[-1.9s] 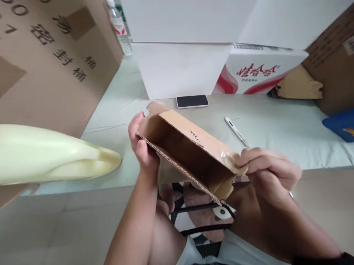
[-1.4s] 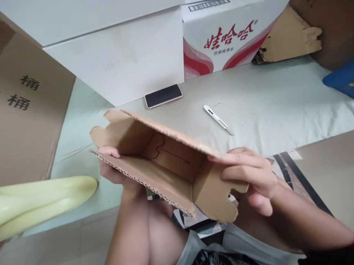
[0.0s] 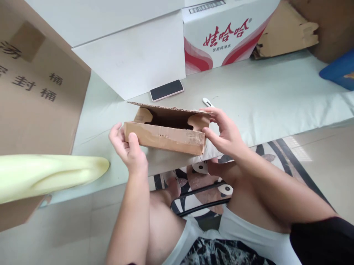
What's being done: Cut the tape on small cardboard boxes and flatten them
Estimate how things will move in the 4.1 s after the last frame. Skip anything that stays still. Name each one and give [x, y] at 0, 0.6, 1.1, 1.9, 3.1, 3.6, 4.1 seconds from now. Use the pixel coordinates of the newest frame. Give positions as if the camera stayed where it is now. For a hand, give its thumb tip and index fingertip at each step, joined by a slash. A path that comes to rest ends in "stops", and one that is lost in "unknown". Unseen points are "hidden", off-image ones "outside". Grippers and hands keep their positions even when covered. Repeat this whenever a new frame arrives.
small brown cardboard box: [166, 131] [180, 135] [191, 140] [194, 139] [160, 114] [192, 126] [201, 126]
left hand: [132, 136]/[120, 125] [145, 135]/[151, 128] [153, 138]/[160, 133] [154, 137]/[161, 132] [141, 156]/[141, 130] [171, 134]/[183, 131] unknown
right hand: [203, 130]/[199, 114] [210, 135]/[208, 131] [220, 138]/[214, 132] [225, 139]/[221, 133] [220, 140]/[191, 128] [237, 136]/[214, 133] [221, 143]/[203, 133]

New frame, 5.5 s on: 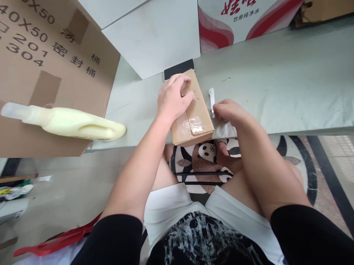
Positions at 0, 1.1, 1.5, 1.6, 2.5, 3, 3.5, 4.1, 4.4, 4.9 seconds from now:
white utility knife: [212, 102] [205, 85] [265, 76] [269, 80] [216, 144] [210, 150] [213, 147] [220, 149] [224, 146] [237, 145]
left hand: [187, 94]/[192, 83] [203, 96]/[212, 75] [190, 92]/[201, 82] [190, 92]/[202, 82] [189, 93]/[199, 84] stops
right hand: [212, 111]/[214, 112] [211, 103]/[210, 109] [216, 94]/[231, 101] [217, 93]/[235, 104] [195, 130]/[197, 131] [191, 130]/[196, 133] [192, 129]/[195, 133] [196, 134]/[197, 136] [198, 134]/[198, 138] [201, 138]/[201, 141]

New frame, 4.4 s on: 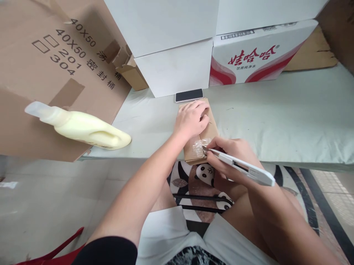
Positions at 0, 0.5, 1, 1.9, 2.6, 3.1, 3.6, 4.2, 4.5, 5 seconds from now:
small brown cardboard box: [199, 134] [199, 134] [199, 134] [199, 134] [199, 134] [201, 130] [201, 129] [203, 126] [191, 126] [190, 121]
white utility knife: [242, 166] [254, 166] [271, 123] [236, 126] [240, 128] stops
left hand: [203, 116]/[209, 110] [203, 116]/[209, 110] [195, 122]/[210, 111] [201, 118]/[214, 109] [203, 118]/[214, 106] [201, 117]/[211, 104] [194, 107]/[198, 103] [221, 157]/[214, 141] [195, 154]/[188, 131] [178, 143]/[165, 133]
right hand: [212, 153]/[210, 156] [215, 156]/[214, 160] [247, 133]/[248, 125] [225, 132]/[225, 120] [208, 151]/[208, 138] [210, 150]/[212, 151] [221, 151]/[217, 150] [242, 144]/[232, 143] [233, 129]/[229, 130] [222, 137]/[217, 132]

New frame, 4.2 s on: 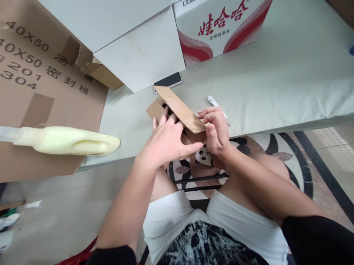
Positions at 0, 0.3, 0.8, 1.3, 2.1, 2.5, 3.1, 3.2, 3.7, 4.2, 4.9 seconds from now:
small brown cardboard box: [177, 114] [168, 116] [167, 111] [171, 115] [169, 131] [160, 136] [156, 125] [159, 122] [186, 60] outside [285, 0]
left hand: [199, 141]/[192, 127] [174, 144]/[163, 122] [158, 137]/[145, 129] [164, 144]/[151, 138] [143, 135]/[144, 133] unknown
right hand: [210, 125]/[203, 126] [206, 110]/[205, 112] [195, 121]/[193, 118] [189, 130]/[188, 116] [202, 115]/[198, 119] [195, 125]/[196, 128] [192, 124]/[192, 127] [193, 121]/[193, 122] [209, 102]/[210, 101] [302, 85]/[314, 77] unknown

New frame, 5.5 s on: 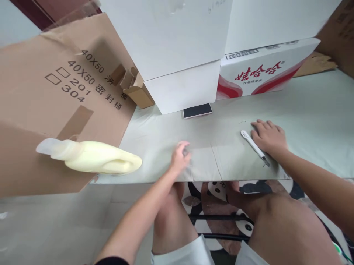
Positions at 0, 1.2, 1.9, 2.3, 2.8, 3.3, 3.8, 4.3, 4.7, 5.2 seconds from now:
small brown cardboard box: [138, 90] [142, 108] [196, 137] [219, 145] [215, 156] [225, 161] [230, 166] [233, 161] [226, 156] [225, 153]
left hand: [183, 147]/[187, 141] [136, 99]/[139, 102] [196, 154]/[205, 155] [237, 174]/[240, 172] [234, 127]/[237, 121] [209, 126]/[202, 132] [205, 125]/[203, 131] [201, 126]/[200, 127] [192, 129]/[190, 123] [208, 133]/[210, 121]
right hand: [253, 131]/[251, 126] [253, 130]/[252, 127] [256, 131]/[257, 130] [259, 130]/[258, 129] [261, 131]/[257, 127] [260, 131]/[257, 127] [237, 164]/[229, 165] [275, 209]/[261, 166] [256, 183]/[255, 161] [247, 179]/[229, 157]

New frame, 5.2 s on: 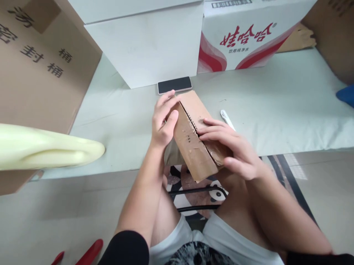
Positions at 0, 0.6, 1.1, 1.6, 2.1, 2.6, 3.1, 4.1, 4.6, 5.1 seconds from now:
white utility knife: [227, 119] [227, 119] [227, 119] [227, 119] [227, 119] [227, 119] [223, 119] [255, 106] [252, 113] [250, 114]
small brown cardboard box: [198, 136] [200, 137] [195, 137] [169, 94] [194, 98] [194, 105] [194, 107] [191, 106] stops
left hand: [176, 112]/[180, 97] [173, 112]/[184, 107] [167, 112]/[176, 107] [153, 107]/[160, 115] [169, 108]/[176, 120] [182, 121]/[188, 107] [184, 124]/[196, 113] stops
right hand: [216, 167]/[199, 142] [230, 129]/[208, 135] [225, 125]/[212, 117] [211, 133]/[202, 112] [220, 132]/[216, 108] [213, 130]/[206, 118] [223, 126]/[223, 123] [227, 114]/[241, 103] [222, 119]/[231, 110] [220, 120]/[225, 112]

